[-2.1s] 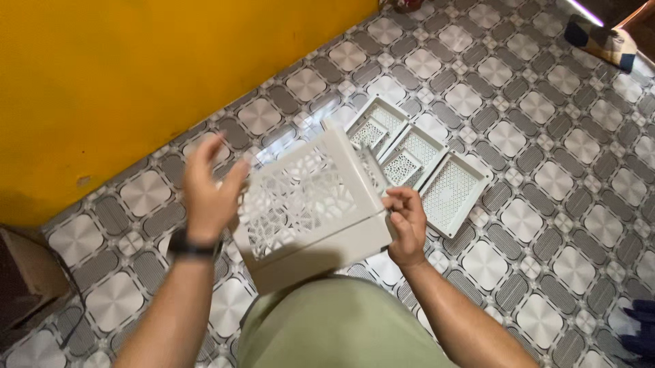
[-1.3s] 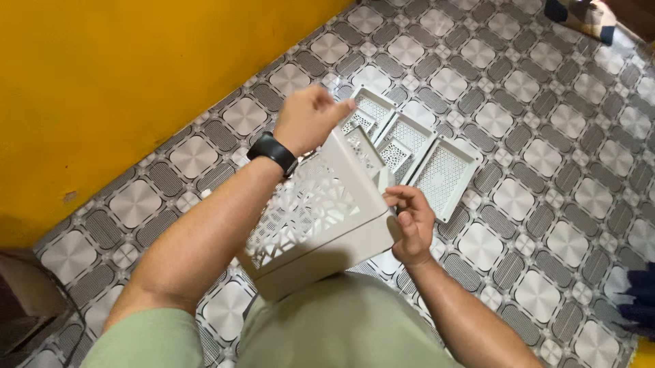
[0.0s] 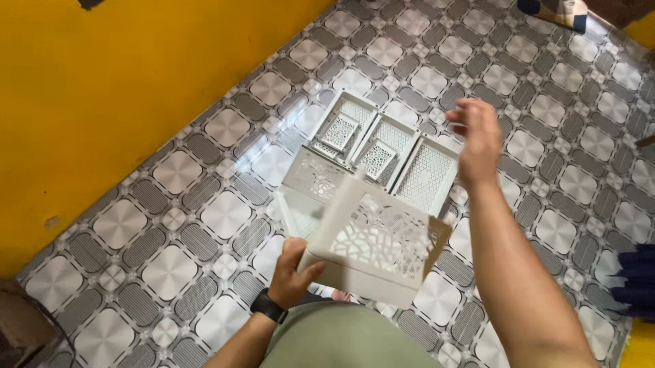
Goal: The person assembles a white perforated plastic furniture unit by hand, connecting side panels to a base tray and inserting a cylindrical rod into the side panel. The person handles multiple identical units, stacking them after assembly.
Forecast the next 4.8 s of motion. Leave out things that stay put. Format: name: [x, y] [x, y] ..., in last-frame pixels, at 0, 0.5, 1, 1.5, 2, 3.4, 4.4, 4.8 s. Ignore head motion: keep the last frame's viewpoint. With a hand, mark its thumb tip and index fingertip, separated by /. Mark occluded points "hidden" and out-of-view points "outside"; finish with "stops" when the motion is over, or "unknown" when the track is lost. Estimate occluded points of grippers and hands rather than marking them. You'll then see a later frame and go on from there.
white plastic tray with perforated side panels: [360, 225] [352, 246] [341, 248] [335, 252] [338, 251] [341, 254] [338, 258] [336, 248]
left hand: [324, 265]/[320, 251] [307, 274]/[306, 257] [315, 262]/[298, 254] [309, 268]/[296, 256] [311, 269]/[298, 255] [303, 276]/[293, 263] [295, 271]/[287, 259] [342, 264]/[333, 231]
right hand: [468, 108]/[452, 106] [357, 201]/[351, 214] [351, 164]/[352, 176] [323, 151]/[321, 150] [315, 165]/[313, 159] [380, 143]/[356, 160] [340, 256]/[358, 243] [352, 261]/[355, 238]

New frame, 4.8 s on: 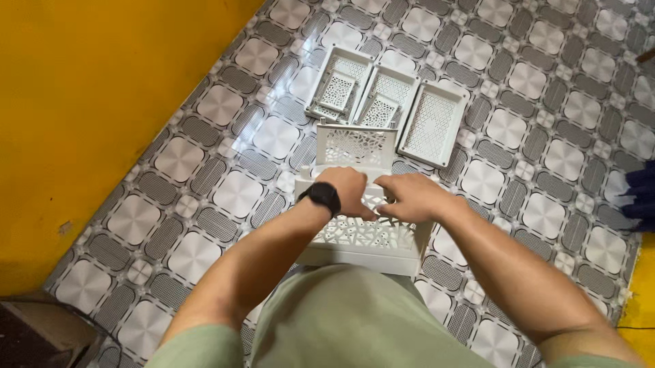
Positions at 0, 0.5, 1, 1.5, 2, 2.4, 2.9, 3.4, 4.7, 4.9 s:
left hand: [371, 219]/[354, 188] [374, 222]/[357, 198] [375, 227]/[357, 205] [369, 223]/[359, 187] [364, 212]/[343, 186] [368, 213]/[348, 185] [360, 205]/[347, 182] [365, 213]/[353, 194] [360, 221]/[360, 212] [358, 224]/[356, 216]
right hand: [379, 214]/[377, 192] [389, 167]/[398, 178] [402, 165]/[404, 171] [378, 212]/[390, 189] [448, 83]/[397, 101] [431, 97]/[394, 109] [376, 141]/[358, 160] [365, 135]/[347, 160] [391, 118]/[360, 136] [447, 108]/[400, 113]

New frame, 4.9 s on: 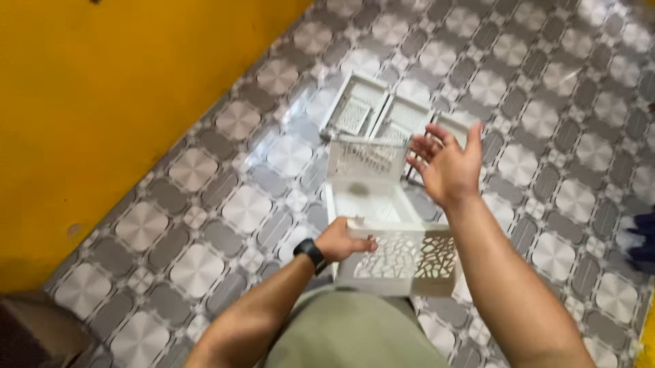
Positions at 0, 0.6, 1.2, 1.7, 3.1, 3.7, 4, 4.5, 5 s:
left hand: [373, 247]/[371, 239] [364, 236]/[362, 222] [385, 255]/[373, 225] [393, 260]/[384, 231] [388, 255]/[379, 228] [389, 257]/[384, 231] [389, 258]/[381, 232] [390, 259]/[384, 233] [394, 261]/[389, 235]
right hand: [467, 140]/[420, 142] [380, 211]/[396, 228] [423, 163]/[416, 157] [459, 148]/[434, 157] [432, 164]/[407, 178] [429, 178]/[402, 187] [467, 151]/[452, 166] [471, 169]/[462, 175] [427, 166]/[419, 166]

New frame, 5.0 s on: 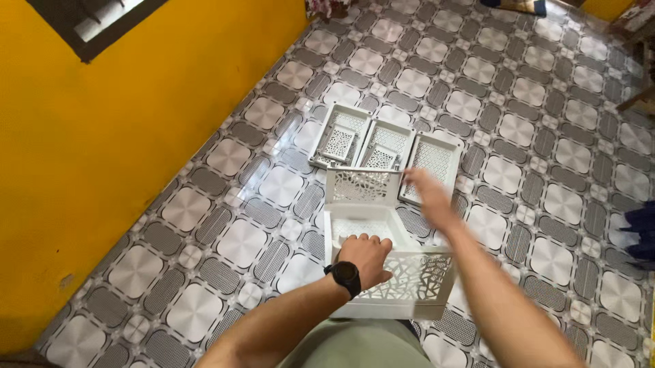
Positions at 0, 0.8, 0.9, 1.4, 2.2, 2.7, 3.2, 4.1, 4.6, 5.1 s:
left hand: [388, 277]/[381, 252] [382, 273]/[376, 250] [383, 272]/[379, 249] [380, 269]/[376, 245] [383, 271]/[380, 248] [383, 273]/[379, 248] [362, 255]/[347, 219] [373, 269]/[370, 258] [377, 267]/[377, 257] [376, 267]/[377, 257]
right hand: [410, 182]/[404, 182] [424, 175]/[412, 175] [410, 190]/[402, 195] [398, 194]/[384, 199] [408, 186]/[389, 186] [376, 203]/[365, 215] [360, 223]/[365, 231] [407, 180]/[387, 199] [426, 175]/[392, 193] [398, 179]/[371, 190]

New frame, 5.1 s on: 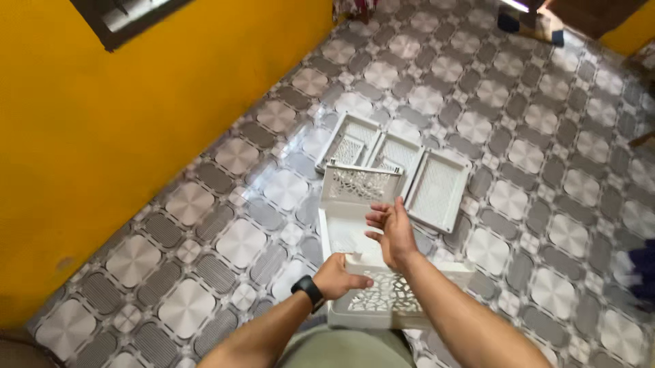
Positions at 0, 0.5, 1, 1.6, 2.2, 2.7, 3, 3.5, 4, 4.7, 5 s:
left hand: [372, 283]/[374, 272] [373, 285]/[368, 267] [373, 286]/[374, 273] [370, 285]/[371, 274] [368, 286]/[370, 278] [371, 285]/[372, 275] [368, 283]/[370, 275] [372, 286]/[373, 277] [374, 285]/[371, 256] [378, 301]/[372, 271] [379, 298]/[373, 268]
right hand: [401, 196]/[373, 205] [323, 226]/[323, 230] [358, 194]/[340, 195] [428, 194]/[396, 202] [488, 209]/[444, 205] [463, 209]/[436, 211] [476, 205]/[442, 200] [398, 208]/[377, 228] [384, 209]/[360, 221] [443, 193]/[410, 194] [435, 203]/[405, 209]

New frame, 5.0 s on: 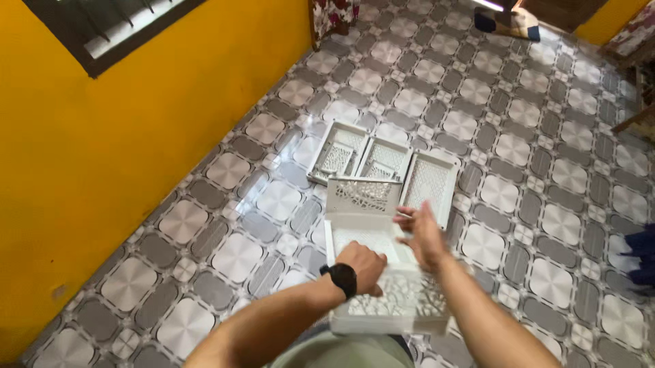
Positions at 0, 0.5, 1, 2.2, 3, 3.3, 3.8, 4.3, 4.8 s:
white plastic tray with perforated side panels: [381, 259] [383, 255] [378, 262] [382, 277] [382, 273] [377, 270] stops
left hand: [379, 298]/[371, 269] [379, 296]/[373, 267] [367, 289]/[359, 261] [384, 302]/[370, 268] [384, 296]/[372, 267] [384, 299]/[369, 270] [381, 294]/[365, 266] [369, 286]/[356, 251] [367, 280]/[348, 259]
right hand: [428, 200]/[399, 208] [458, 197]/[422, 197] [392, 281]/[406, 266] [412, 209]/[399, 221] [424, 208]/[405, 209] [408, 201]/[392, 205] [418, 196]/[393, 198] [389, 210]/[372, 214] [413, 175]/[385, 168]

